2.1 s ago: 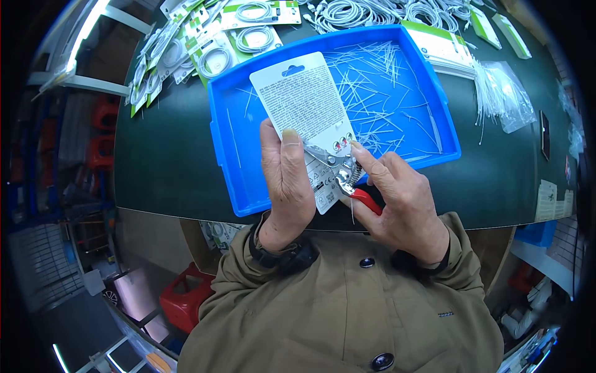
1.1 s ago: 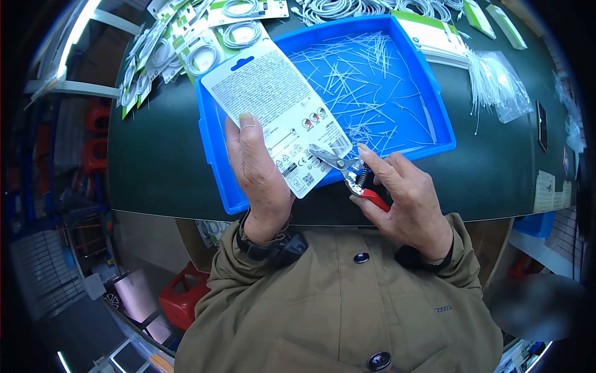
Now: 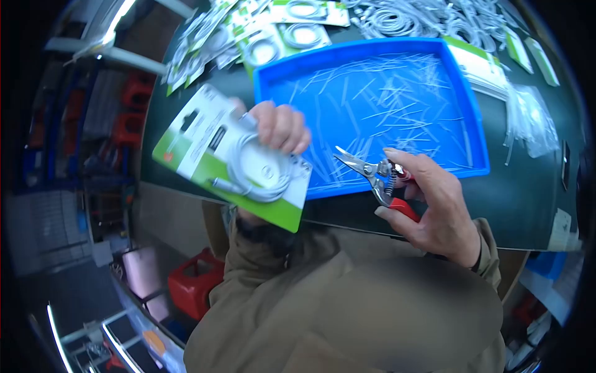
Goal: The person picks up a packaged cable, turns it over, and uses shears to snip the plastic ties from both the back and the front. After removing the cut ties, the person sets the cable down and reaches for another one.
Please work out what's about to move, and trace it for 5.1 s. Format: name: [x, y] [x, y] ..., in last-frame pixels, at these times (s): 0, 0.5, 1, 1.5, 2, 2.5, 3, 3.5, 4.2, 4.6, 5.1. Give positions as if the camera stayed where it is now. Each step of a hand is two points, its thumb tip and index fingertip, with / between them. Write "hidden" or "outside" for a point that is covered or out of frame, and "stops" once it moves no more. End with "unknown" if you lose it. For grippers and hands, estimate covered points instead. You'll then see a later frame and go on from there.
red-handled metal shears: [380, 177] [339, 194] [350, 194] [363, 173] [378, 193] [427, 128] [433, 123] [432, 116] [397, 135] [394, 145] [397, 151]
white cable on green-white card: [237, 159] [231, 159] [249, 167] [286, 163] [253, 158] [202, 220] hidden hidden hidden hidden hidden
white cable on green-white card: [262, 49] [262, 49] [262, 49] [262, 49] [262, 49] [262, 49] [262, 49] [237, 47] [332, 151] [344, 163] [359, 170]
left hand: [233, 99]/[257, 140] [232, 95]/[258, 145] [234, 109]/[283, 155] [283, 108]/[310, 148] [250, 100]/[267, 144] [132, 226]/[152, 212] [230, 78]/[244, 52] [210, 63]/[209, 58] [303, 125]/[324, 108] [319, 132]/[338, 116] [339, 139]/[359, 128]
right hand: [385, 212]/[388, 151] [361, 221]/[345, 172] [380, 217]/[358, 173] [347, 196]/[361, 160] [359, 198]/[365, 177] [415, 141]/[426, 112] [415, 141]/[428, 109] [420, 140]/[433, 104] [400, 171]/[409, 106] [401, 177]/[404, 123] [401, 180]/[405, 129]

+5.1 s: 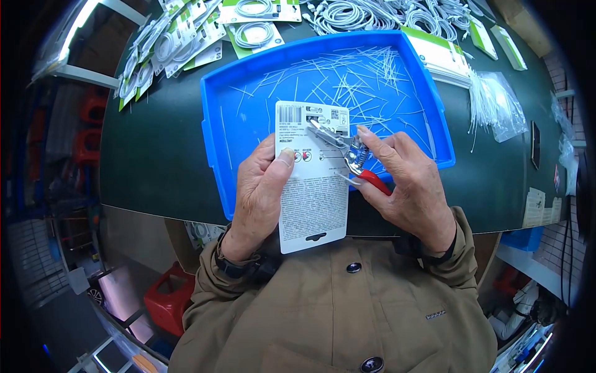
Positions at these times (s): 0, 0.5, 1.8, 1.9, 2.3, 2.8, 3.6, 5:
red-handled metal shears: [352, 154] [368, 175] [344, 190] [344, 188] [346, 186] [365, 174] [289, 194] [364, 140]
white cable on green-white card: [313, 177] [301, 163] [314, 161] [314, 161] [318, 156] [220, 184] [225, 195] [300, 191]
left hand: [286, 149]/[308, 133] [265, 132]/[286, 112] [286, 135]/[299, 112] [287, 135]/[300, 112] [293, 134]/[304, 110] [198, 131]/[232, 145] [203, 138]/[247, 162] [327, 158]/[340, 150]
right hand: [359, 182]/[360, 130] [371, 203]/[374, 152] [353, 218]/[354, 168] [353, 217]/[353, 167] [355, 213]/[355, 167] [370, 205]/[371, 145] [324, 226]/[298, 167] [347, 185]/[358, 139]

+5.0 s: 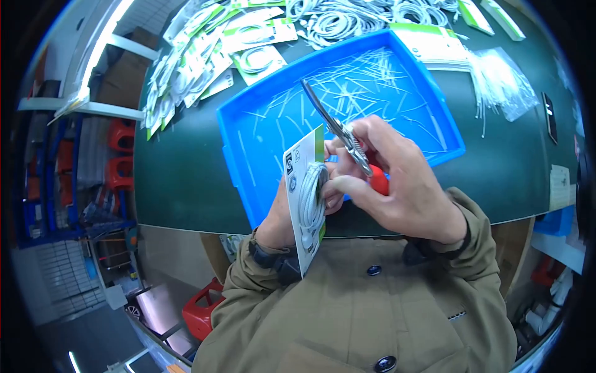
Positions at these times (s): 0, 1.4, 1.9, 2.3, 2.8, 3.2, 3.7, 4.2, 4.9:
red-handled metal shears: [348, 142] [388, 118] [379, 118] [382, 115] [376, 116] [326, 147] [319, 159] [354, 165] [345, 183]
white cable on green-white card: [307, 196] [183, 245] hidden hidden hidden hidden hidden hidden hidden
white cable on green-white card: [189, 73] [189, 73] [189, 73] [196, 77] [159, 80] [224, 142] [258, 150] [294, 147] [311, 148]
left hand: [324, 163]/[340, 154] [140, 244]/[166, 236] [194, 112]/[177, 98] [196, 99]/[176, 74] [160, 94]/[152, 87] [197, 149]/[204, 126] [234, 157]/[238, 132] [278, 149]/[281, 123] [291, 147]/[302, 124]
right hand: [339, 184]/[343, 141] [370, 144]/[380, 115] [366, 149]/[373, 117] [372, 139]/[369, 97] [369, 146]/[370, 96] [337, 185]/[330, 119] [332, 190]/[323, 131] [359, 194]/[364, 141] [359, 210]/[353, 159]

